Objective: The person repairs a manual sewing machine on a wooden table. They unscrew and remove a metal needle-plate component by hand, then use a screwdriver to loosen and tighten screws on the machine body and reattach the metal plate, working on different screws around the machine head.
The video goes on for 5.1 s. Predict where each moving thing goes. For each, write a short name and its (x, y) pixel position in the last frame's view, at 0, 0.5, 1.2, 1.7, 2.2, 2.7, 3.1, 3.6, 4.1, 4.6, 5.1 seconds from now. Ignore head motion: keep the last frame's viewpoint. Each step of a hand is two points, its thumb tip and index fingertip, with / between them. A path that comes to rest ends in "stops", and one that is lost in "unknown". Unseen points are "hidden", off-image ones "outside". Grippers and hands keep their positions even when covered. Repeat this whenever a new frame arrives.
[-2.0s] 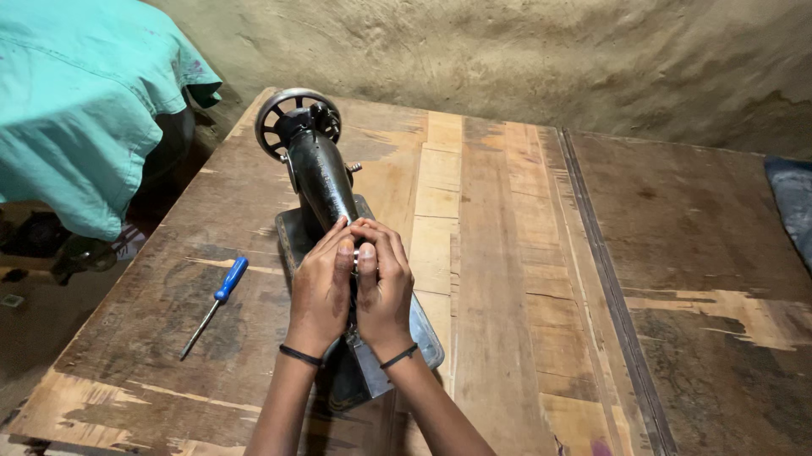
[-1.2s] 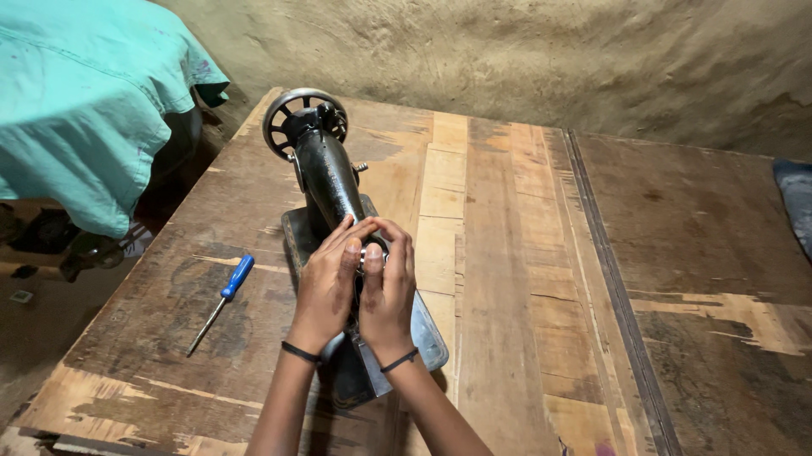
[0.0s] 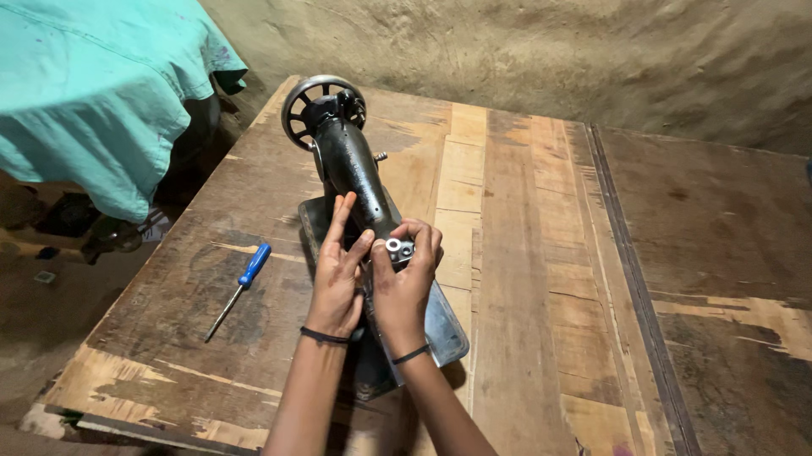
black sewing machine: (363, 209) (367, 205) (366, 206) (370, 201) (376, 196) stops
square metal slide plate: (395, 364) (395, 364) (395, 364) (395, 364) (395, 364) (395, 364) (395, 364) (454, 299) (460, 307) stops
left hand: (373, 237)/(353, 194) (329, 244)/(349, 213) (374, 306)/(381, 283) (389, 303)/(389, 285) (405, 287)/(405, 274) (415, 282)/(412, 266) (409, 280)/(413, 268) stops
right hand: (379, 243)/(395, 236) (389, 242)/(426, 215) (373, 311)/(424, 273) (390, 299)/(423, 265) (410, 289)/(432, 258) (417, 284)/(429, 265) (455, 302)/(467, 279) (464, 305)/(457, 307) (463, 311)/(460, 305) (462, 309)/(458, 305) (454, 301)/(451, 292)

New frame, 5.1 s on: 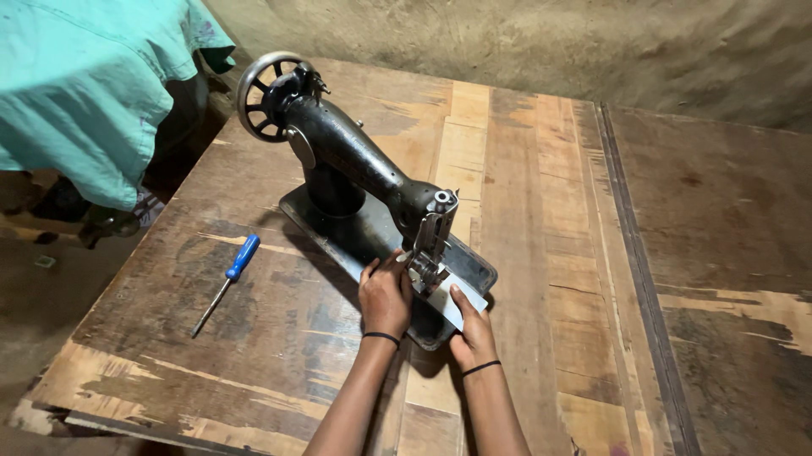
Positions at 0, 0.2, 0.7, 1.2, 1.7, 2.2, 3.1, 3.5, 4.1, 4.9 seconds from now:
square metal slide plate: (457, 301) (451, 298) (450, 298) (457, 307) (451, 311) (463, 317) (469, 330) (699, 421) (541, 341) (512, 321)
right hand: (453, 290)/(450, 280) (447, 288)/(447, 277) (447, 289)/(448, 280) (452, 297)/(451, 290) (446, 300)/(447, 294) (457, 305)/(458, 298) (471, 316)/(471, 311) (726, 410)/(711, 398) (542, 326)/(542, 325) (508, 322)/(529, 311)

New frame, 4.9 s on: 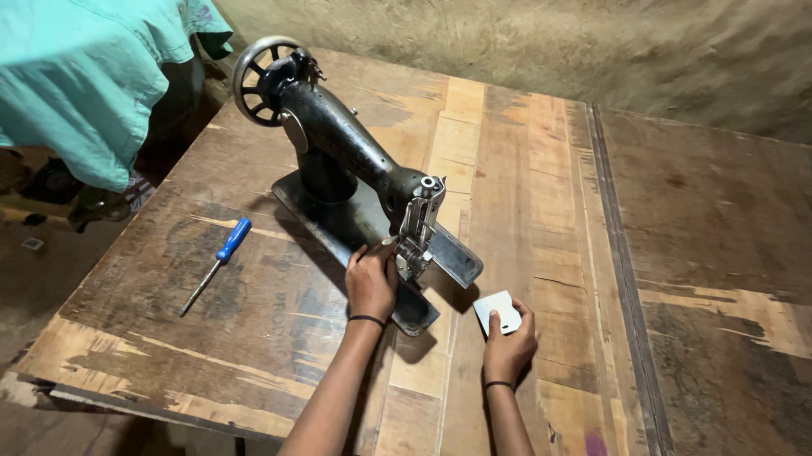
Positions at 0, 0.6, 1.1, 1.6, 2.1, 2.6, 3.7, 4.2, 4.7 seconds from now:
square metal slide plate: (499, 314) (496, 294) (494, 293) (495, 296) (502, 307) (500, 310) (482, 325) (517, 301) (510, 300)
left hand: (390, 256)/(395, 242) (390, 259)/(398, 243) (390, 259)/(396, 242) (390, 257)/(395, 243) (388, 257)/(392, 240) (467, 299)/(462, 286) (456, 294)/(451, 274) (458, 299)/(461, 289) (428, 330)/(430, 313)
right hand: (494, 315)/(515, 305) (494, 299)/(507, 289) (489, 300)/(504, 287) (499, 289)/(502, 291) (519, 306)/(522, 295) (514, 310)/(521, 294) (502, 319)/(502, 315) (522, 313)/(543, 294) (512, 310)/(531, 289)

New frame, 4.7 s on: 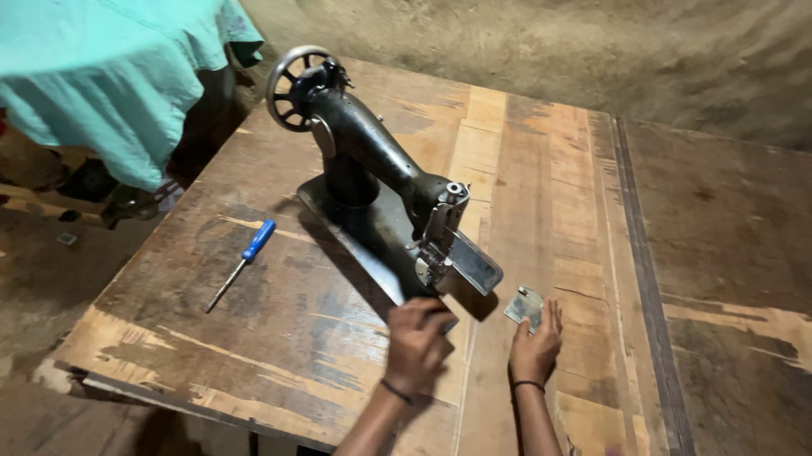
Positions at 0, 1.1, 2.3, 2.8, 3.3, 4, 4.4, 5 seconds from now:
blue-handled screwdriver: (244, 262) (269, 262) (316, 302) (414, 320) (451, 325) (472, 332) (479, 330) (473, 304)
left hand: (444, 336)/(447, 319) (277, 262)/(267, 250) (324, 302)/(318, 282) (402, 325)/(424, 309) (441, 323)/(420, 280) (441, 336)/(429, 301) (444, 336)/(430, 303) (459, 322)/(442, 289)
right hand: (528, 321)/(548, 300) (524, 318)/(541, 300) (499, 332)/(517, 304) (430, 338)/(439, 303) (461, 345)/(464, 325) (485, 349)/(489, 339) (491, 345)/(494, 336) (483, 314)/(493, 306)

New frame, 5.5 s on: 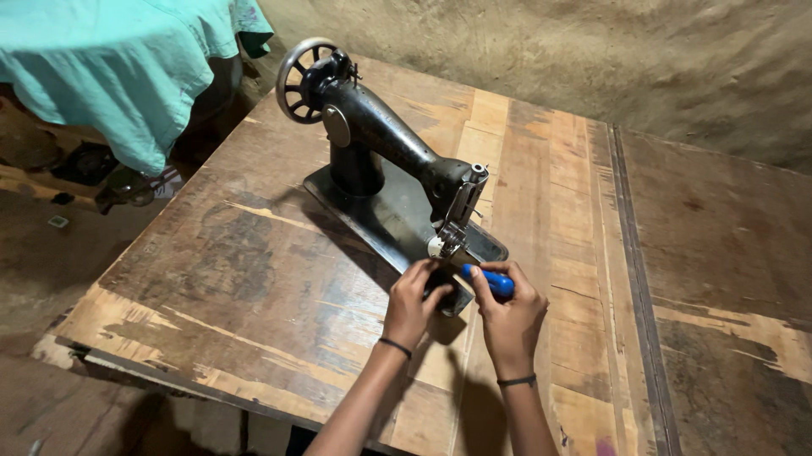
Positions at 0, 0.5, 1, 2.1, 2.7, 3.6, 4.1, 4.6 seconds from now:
blue-handled screwdriver: (469, 272) (446, 244) (446, 242) (444, 237) (440, 238) (452, 233) (451, 234) (456, 239)
left hand: (447, 287)/(437, 263) (429, 257)/(429, 244) (430, 256)/(429, 248) (438, 249)/(435, 244) (430, 252)/(436, 242) (435, 252)/(439, 245) (433, 254)/(438, 244) (431, 260)/(441, 245)
right hand: (473, 268)/(481, 270) (446, 242)/(459, 232) (435, 242)/(452, 235) (429, 239)/(449, 231) (435, 249)/(427, 230) (434, 244)/(445, 225) (437, 243)/(445, 225) (441, 249)/(445, 228)

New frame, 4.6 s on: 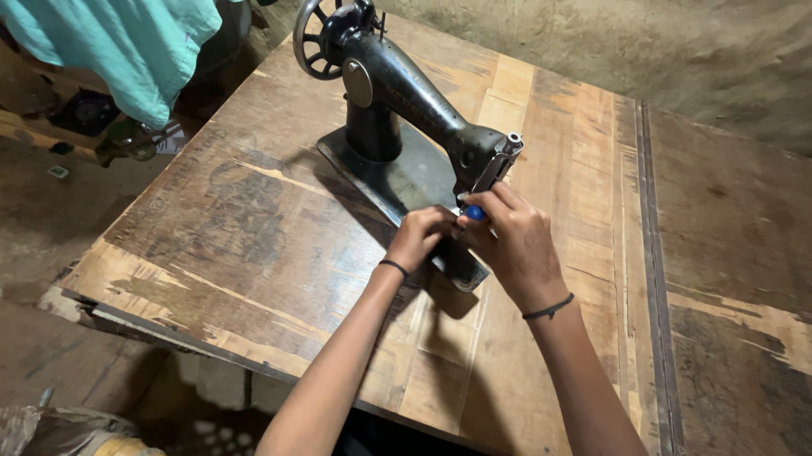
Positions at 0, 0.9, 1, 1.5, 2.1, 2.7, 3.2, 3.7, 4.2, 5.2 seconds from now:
black sewing machine: (414, 129) (414, 129) (414, 129) (414, 129) (414, 129) (414, 129) (416, 128) (416, 128) (418, 139) (415, 153)
blue-handled screwdriver: (471, 213) (471, 238) (472, 238) (474, 239) (482, 232) (511, 249) (523, 264) (515, 254) (522, 260) (533, 256)
left hand: (441, 233)/(452, 218) (445, 246)/(448, 236) (447, 246)/(450, 237) (454, 243)/(455, 237) (467, 247)/(437, 202) (404, 215)/(369, 213) (403, 213)/(393, 226) (403, 216)/(394, 224) (409, 226)/(399, 234) (439, 222)/(419, 206)
right hand: (458, 222)/(464, 201) (477, 244)/(484, 229) (480, 245)/(485, 230) (490, 248)/(489, 227) (508, 249)/(497, 226) (526, 256)/(524, 248) (529, 280)/(526, 265) (519, 260)/(510, 249) (527, 264)/(518, 256) (535, 258)/(529, 258)

